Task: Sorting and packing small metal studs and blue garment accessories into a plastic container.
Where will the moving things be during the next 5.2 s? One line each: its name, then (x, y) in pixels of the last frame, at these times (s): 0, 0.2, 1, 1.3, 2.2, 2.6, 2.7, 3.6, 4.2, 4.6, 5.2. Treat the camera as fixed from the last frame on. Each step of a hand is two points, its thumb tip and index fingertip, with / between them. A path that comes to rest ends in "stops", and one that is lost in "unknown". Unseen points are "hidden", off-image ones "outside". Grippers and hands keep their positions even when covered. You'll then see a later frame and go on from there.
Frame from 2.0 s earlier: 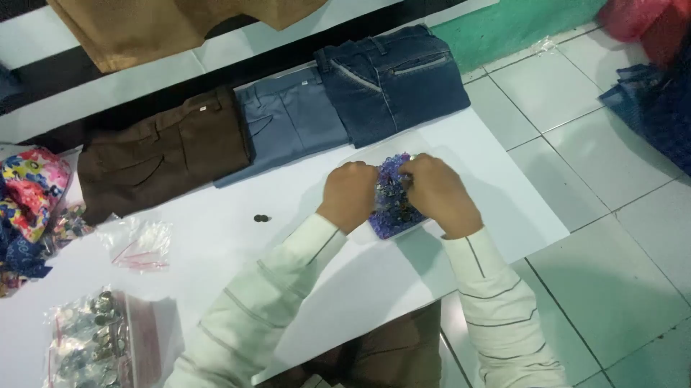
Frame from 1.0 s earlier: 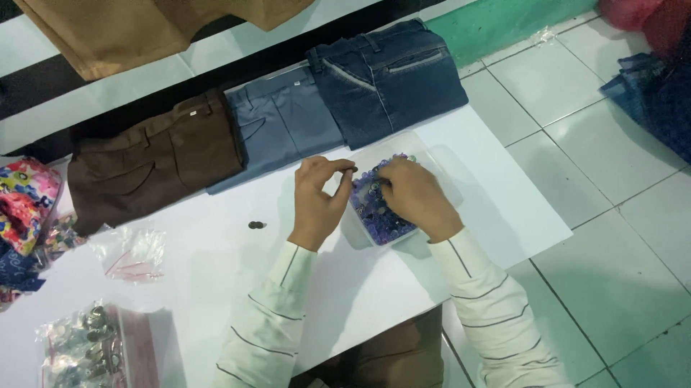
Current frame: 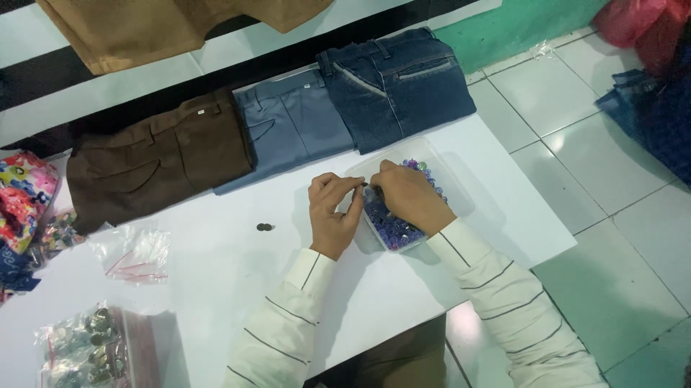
small dark metal stud: (365, 184) (364, 185) (343, 193) (294, 215) (261, 233) (265, 230) (266, 230) (267, 226) (261, 229) stops
small dark metal stud: hidden hidden (351, 189) (297, 209) (273, 229) (267, 230) (267, 229) (271, 226) stops
left hand: (360, 187)/(366, 180) (359, 188)/(365, 181) (337, 197)/(340, 191) (290, 218)/(292, 213) (253, 240)/(255, 233) (257, 236)/(257, 232) (260, 234)/(258, 232) (258, 230)/(257, 225) (254, 237)/(254, 229) (301, 247)/(307, 236) (372, 189)/(381, 182)
right hand: (390, 187)/(376, 190) (391, 186)/(379, 192) (357, 192)/(350, 186) (300, 209)/(294, 203) (275, 228)/(276, 227) (270, 229)/(272, 228) (269, 229)/(271, 228) (272, 230)/(275, 224) (281, 240)/(280, 231) (317, 285)/(307, 273) (413, 198)/(410, 186)

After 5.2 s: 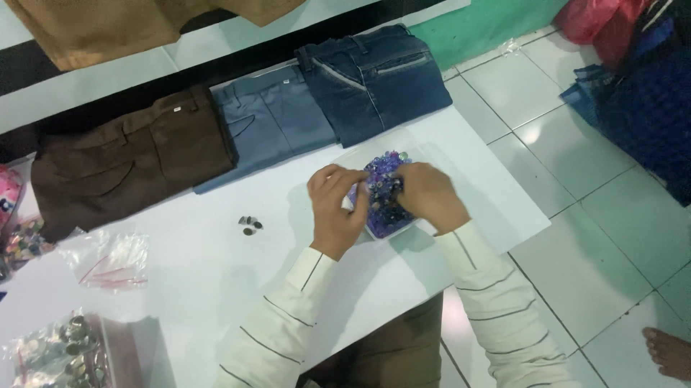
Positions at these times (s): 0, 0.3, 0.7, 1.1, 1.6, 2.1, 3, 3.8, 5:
small dark metal stud: hidden hidden hidden hidden (359, 178) (354, 180) (343, 187) (267, 224) (248, 240)
small dark metal stud: hidden hidden hidden hidden hidden hidden (362, 178) (260, 211) (259, 235)
left hand: (361, 183)/(370, 176) (348, 186)/(357, 177) (347, 188)/(356, 177) (346, 188)/(354, 177) (359, 189)/(361, 179) (350, 182)/(353, 180) (343, 188)/(346, 186) (266, 227)/(267, 227) (240, 241)/(242, 239)
right hand: (400, 192)/(397, 181) (397, 185)/(386, 176) (384, 183)/(379, 177) (388, 184)/(382, 179) (364, 182)/(358, 174) (379, 189)/(374, 181) (369, 181)/(367, 175) (266, 210)/(263, 209) (263, 223)/(260, 224)

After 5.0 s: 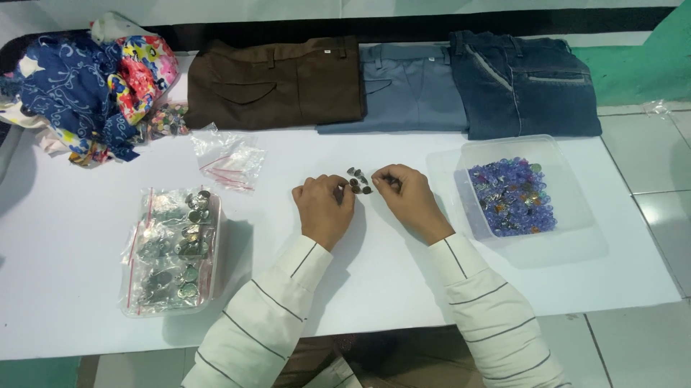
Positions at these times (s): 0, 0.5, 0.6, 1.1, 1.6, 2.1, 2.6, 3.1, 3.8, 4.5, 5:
left hand: (347, 189)/(346, 188) (350, 192)/(352, 185) (351, 191)/(352, 185) (352, 188)/(349, 186) (348, 199)/(348, 210) (384, 240)/(376, 253) (488, 260)/(493, 253) (483, 168)/(506, 162) (501, 176)/(509, 160) (496, 170)/(501, 163) (495, 170)/(500, 163)
right hand: (376, 179)/(372, 179) (374, 186)/(368, 182) (374, 187)/(368, 182) (373, 189)/(370, 182) (373, 204)/(380, 205) (398, 262)/(408, 272) (493, 296)/(485, 288) (500, 202)/(499, 202) (512, 164)/(503, 159) (525, 183)/(517, 176) (520, 192)/(513, 191)

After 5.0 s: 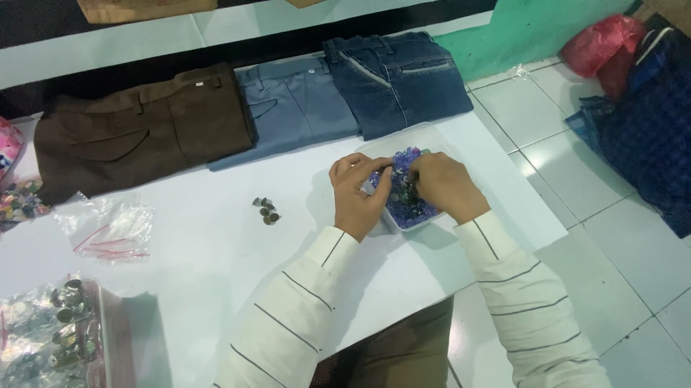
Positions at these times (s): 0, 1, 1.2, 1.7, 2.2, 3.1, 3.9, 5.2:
small dark metal stud: (391, 164) (393, 167) (393, 167) (393, 167) (394, 167) (382, 166) (385, 163) (371, 173)
left hand: (388, 169)/(391, 161) (390, 171)/(395, 165) (389, 171)/(394, 165) (390, 171)/(394, 166) (391, 171)/(395, 166) (378, 168)/(381, 162) (381, 164)/(383, 163) (366, 175)/(368, 170)
right hand: (421, 179)/(416, 180) (425, 178)/(415, 176) (433, 169)/(424, 166) (420, 181)/(412, 171) (417, 183)/(405, 176) (418, 165)/(412, 153) (436, 161)/(433, 167) (390, 177)/(386, 171)

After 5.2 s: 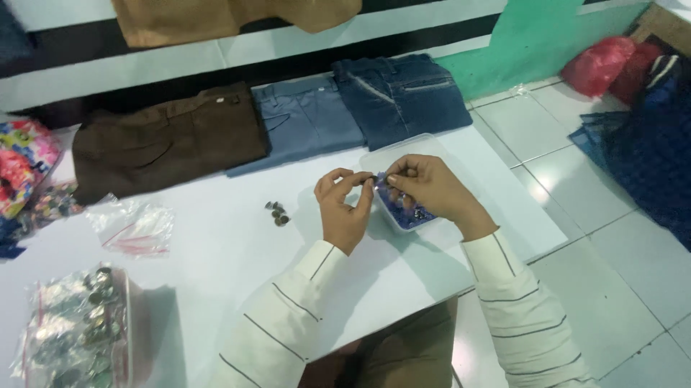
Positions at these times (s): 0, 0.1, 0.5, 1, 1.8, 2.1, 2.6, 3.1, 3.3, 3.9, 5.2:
small dark metal stud: (373, 178) (354, 186) (268, 229) (275, 233) stops
small dark metal stud: (385, 178) (367, 189) (292, 221) (285, 227) stops
small clear zip bag: hidden hidden hidden hidden hidden hidden (86, 193) (218, 157) (251, 149) (250, 168) (261, 181)
left hand: (368, 180)/(370, 176) (350, 186)/(352, 183) (268, 230)/(270, 228) (271, 232)/(271, 231) (73, 226)/(79, 220) (87, 241)/(105, 227) (21, 213)/(34, 202) (255, 165)/(244, 170) (264, 164)/(261, 164) (260, 181)/(252, 155) (277, 193)/(260, 163)
right hand: (391, 182)/(387, 177) (369, 189)/(366, 186) (299, 223)/(294, 219) (287, 222)/(285, 218) (137, 233)/(130, 226) (131, 236)/(123, 228) (116, 182)/(110, 180) (255, 153)/(247, 150) (270, 169)/(263, 164) (271, 173)/(267, 175) (272, 178)/(268, 173)

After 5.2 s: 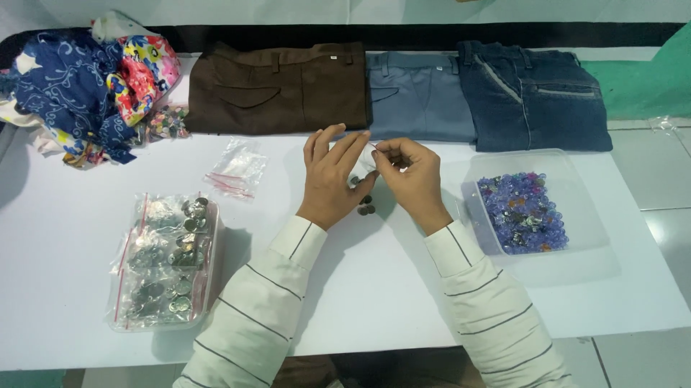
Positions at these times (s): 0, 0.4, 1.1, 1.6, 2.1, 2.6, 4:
small dark metal stud: (354, 180) (354, 180) (360, 170) (366, 149) hidden hidden hidden
small clear zip bag: (364, 154) (347, 146) (339, 144) (357, 157) (336, 140) (331, 140) (339, 153)
left hand: (373, 171)/(370, 136) (355, 152)/(345, 122) (348, 153)/(334, 122) (370, 168)/(357, 135) (347, 150)/(330, 120) (344, 149)/(325, 119) (351, 158)/(338, 128)
right hand: (377, 154)/(376, 148) (375, 158)/(365, 153) (367, 175)/(356, 171) (374, 149)/(366, 148) (365, 184)/(363, 174) (362, 192)/(358, 183) (370, 187)/(360, 181)

